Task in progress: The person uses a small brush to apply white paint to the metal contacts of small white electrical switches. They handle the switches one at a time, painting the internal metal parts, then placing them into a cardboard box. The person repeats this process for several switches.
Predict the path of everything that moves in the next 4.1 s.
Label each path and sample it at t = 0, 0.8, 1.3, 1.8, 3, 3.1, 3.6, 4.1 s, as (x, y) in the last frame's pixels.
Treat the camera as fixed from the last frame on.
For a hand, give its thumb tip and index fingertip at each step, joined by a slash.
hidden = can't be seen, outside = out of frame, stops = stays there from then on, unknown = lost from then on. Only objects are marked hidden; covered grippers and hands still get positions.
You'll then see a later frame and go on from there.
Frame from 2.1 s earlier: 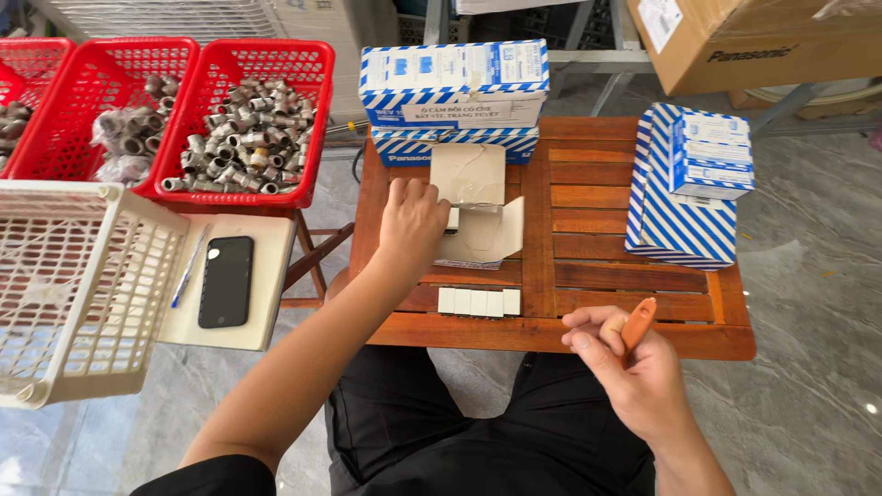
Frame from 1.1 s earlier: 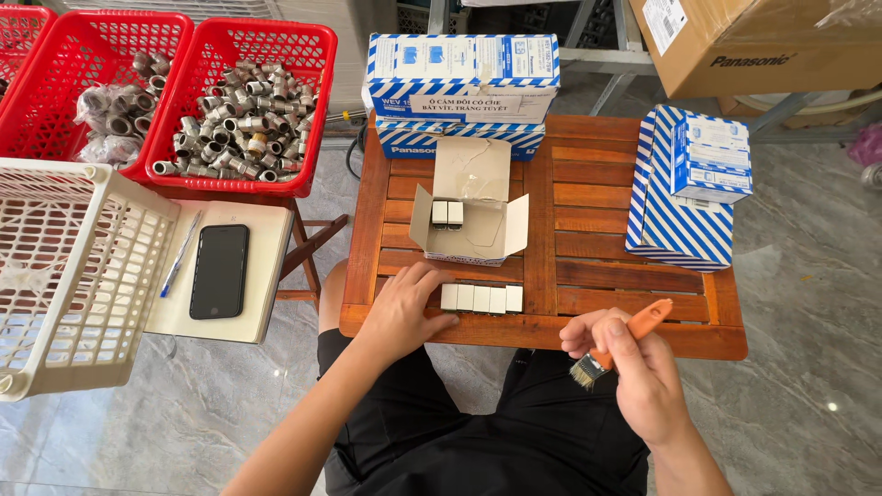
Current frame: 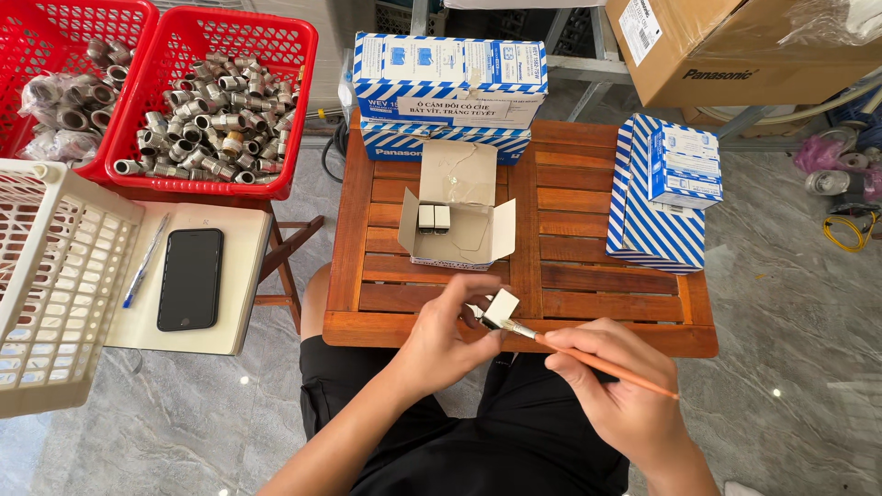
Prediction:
small orange-handled brush: (582, 355) (559, 360) (568, 358) (576, 355) (569, 358) (582, 345) (598, 341) (570, 379)
small white electrical switch: (500, 309) (494, 324) (492, 323) (492, 322) (487, 318) (485, 317) (475, 318) (492, 326)
left hand: (501, 332)/(502, 279) (486, 309)/(512, 307) (483, 309)/(509, 305) (484, 309)/(508, 304) (478, 309)/(499, 297) (475, 307)/(497, 297) (475, 292)/(490, 292) (475, 289)/(518, 290)
right hand: (547, 357)/(547, 340) (513, 372)/(511, 349) (524, 360)/(515, 347) (532, 351)/(529, 337) (523, 345)/(524, 338) (547, 324)/(546, 322) (561, 321)/(563, 321) (530, 376)/(530, 362)

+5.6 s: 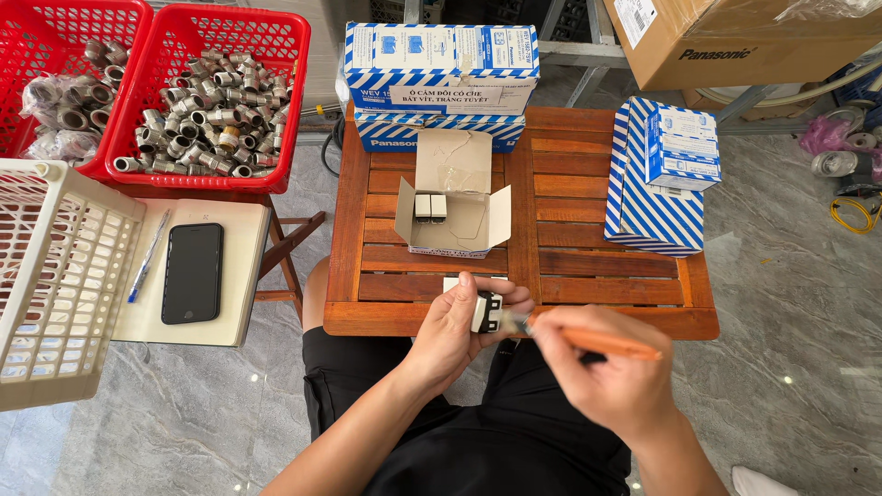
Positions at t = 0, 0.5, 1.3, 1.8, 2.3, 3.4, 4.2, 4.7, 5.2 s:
small orange-handled brush: (579, 338) (575, 324) (581, 321) (566, 356) (565, 345) (585, 330) (552, 352) (560, 342) (593, 335)
small white electrical switch: (487, 313) (483, 307) (469, 298) (494, 313) (488, 317) (489, 310) (492, 302) (486, 301) (482, 308)
left hand: (468, 277)/(510, 287) (464, 273)/(502, 286) (475, 276)/(486, 283) (474, 281)/(518, 283) (474, 282)/(507, 299) (473, 282)/(510, 274) (474, 280)/(503, 273) (467, 276)/(498, 271) (464, 269)/(499, 287)
right hand: (528, 332)/(526, 338) (540, 301)/(542, 299) (539, 307)/(542, 302) (526, 366)/(527, 351) (513, 359)/(513, 343) (537, 317)/(537, 310) (516, 334)/(517, 332) (521, 335)/(520, 331) (556, 329)/(560, 314)

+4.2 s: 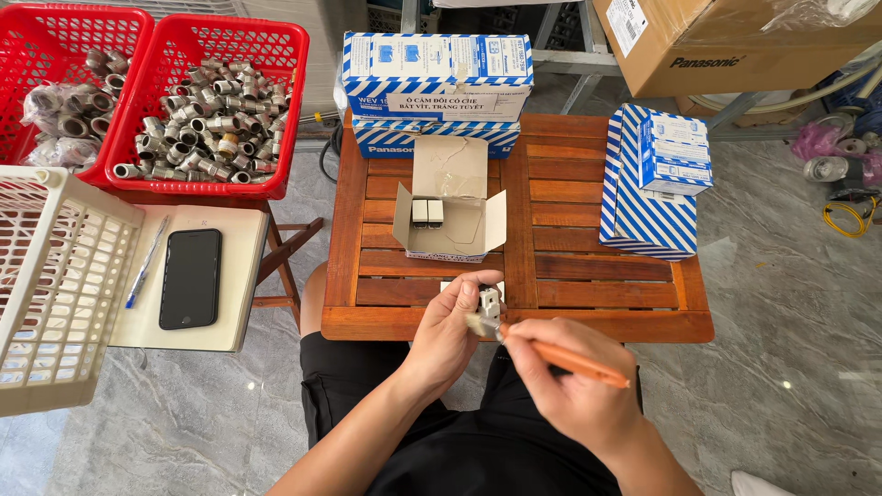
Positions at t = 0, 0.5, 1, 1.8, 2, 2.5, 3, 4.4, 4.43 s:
small orange-handled brush: (549, 353) (556, 343) (588, 335) (554, 346) (546, 345) (548, 364) (552, 341) (606, 350) (603, 353)
small white electrical switch: (489, 304) (483, 304) (480, 311) (484, 312) (482, 313) (479, 309) (482, 306) (511, 314) (512, 314)
left hand: (471, 283)/(500, 276) (464, 279)/(495, 274) (461, 272)/(497, 290) (468, 278)/(497, 293) (464, 275)/(499, 288) (460, 274)/(493, 291) (462, 279)/(489, 282) (525, 332)/(517, 291) (524, 332)/(519, 292)
right hand: (512, 335)/(513, 333) (518, 336)/(517, 332) (553, 330)/(556, 315) (509, 349)/(504, 337) (517, 339)/(518, 324) (509, 361)/(511, 350) (510, 328)/(513, 323) (567, 343)/(569, 332) (565, 348)/(565, 336)

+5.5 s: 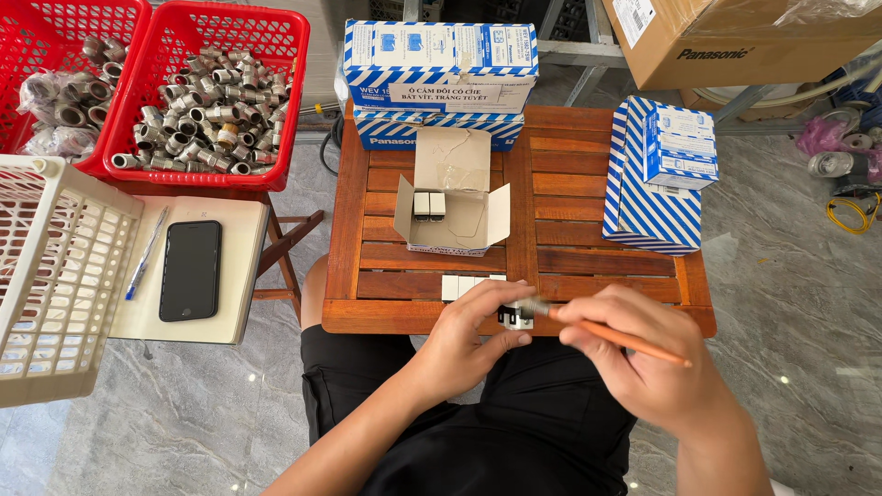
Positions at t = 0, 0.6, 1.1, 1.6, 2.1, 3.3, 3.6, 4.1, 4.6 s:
small orange-handled brush: (601, 331) (596, 349) (611, 315) (613, 316) (641, 322) (604, 328) (607, 352) (611, 327) (602, 330)
small white electrical switch: (515, 316) (510, 310) (511, 314) (509, 309) (509, 294) (515, 318) (510, 312) stops
left hand: (527, 333)/(531, 290) (521, 327)/(524, 285) (523, 329)/(525, 287) (520, 324)/(522, 284) (512, 317)/(498, 281) (522, 344)/(523, 297) (518, 338)/(517, 295) (523, 333)/(521, 289) (518, 330)/(514, 286)
right hand: (561, 336)/(555, 324) (556, 355)/(552, 350) (562, 307)/(564, 302) (576, 300)/(574, 303) (604, 306)/(596, 306) (559, 341)/(555, 328) (561, 355)/(561, 355) (567, 306)/(570, 310) (561, 308)/(563, 300)

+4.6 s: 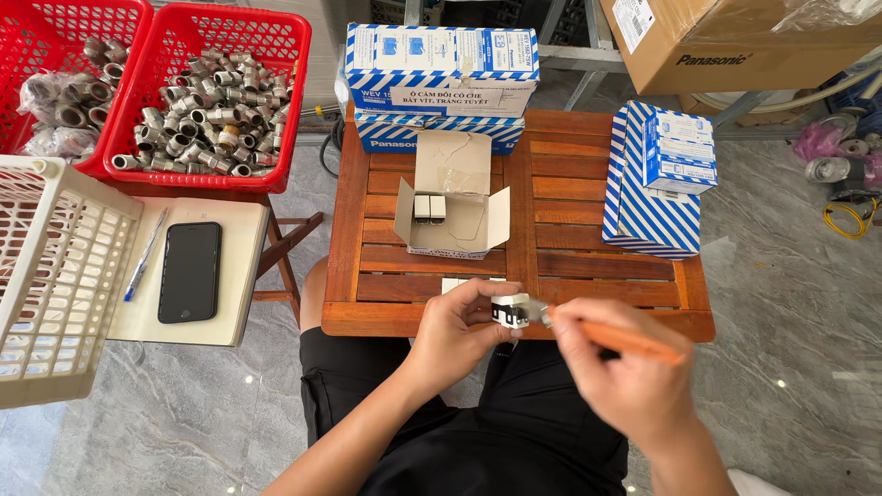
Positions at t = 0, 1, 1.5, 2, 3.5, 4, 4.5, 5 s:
small orange-handled brush: (604, 335) (613, 299) (580, 314) (585, 310) (575, 304) (573, 310) (580, 315) (592, 307)
small white electrical switch: (510, 311) (504, 312) (523, 326) (525, 330) (519, 317) (518, 323) (521, 322) (525, 319)
left hand: (519, 334)/(515, 290) (512, 324)/(507, 292) (517, 338)/(525, 310) (525, 340)/(529, 310) (521, 335)/(523, 316) (520, 347)/(528, 301) stops
right hand: (563, 312)/(565, 305) (590, 297)/(576, 312) (522, 346)/(571, 333) (531, 355)/(579, 336) (517, 340)/(562, 324) (515, 343)/(561, 323) (528, 340)/(570, 322) (526, 336)/(574, 321)

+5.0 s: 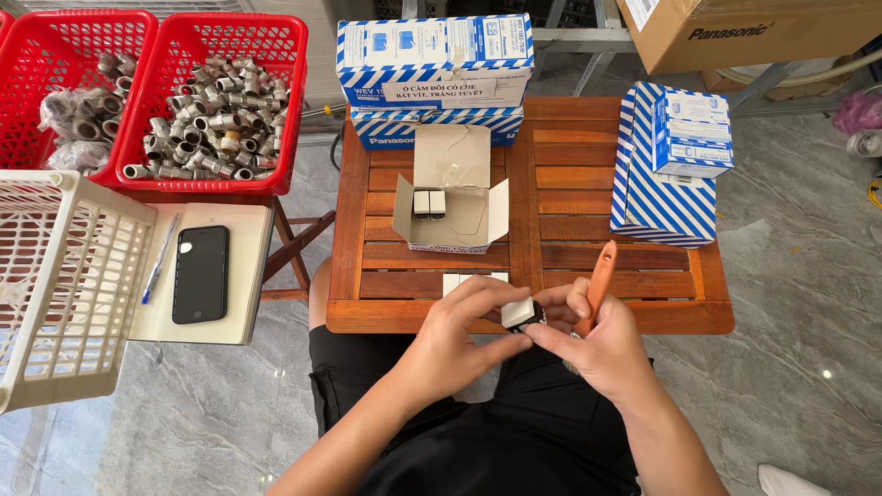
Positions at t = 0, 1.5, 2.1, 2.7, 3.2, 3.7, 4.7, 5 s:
small orange-handled brush: (593, 300) (628, 338) (620, 340) (607, 323) (574, 325) (580, 320) (552, 354) (566, 332)
small white electrical switch: (521, 314) (457, 207) (452, 200) stops
small white electrical switch: (451, 282) (451, 282) (451, 282) (451, 282) (442, 283) (466, 281) (483, 302) (489, 307)
left hand: (524, 340)/(524, 291) (447, 215)/(460, 203) (446, 215)/(452, 189) (456, 320)/(447, 265) (454, 305)/(445, 271) (483, 305)/(476, 264) (473, 289)/(499, 286) (477, 294)/(501, 296)
right hand: (524, 331)/(575, 315) (571, 329)/(622, 356) (569, 333)/(617, 357) (600, 310)/(578, 332) (556, 316)/(541, 324) (563, 311)/(546, 316) (518, 359)/(516, 341) (530, 322)/(533, 304)

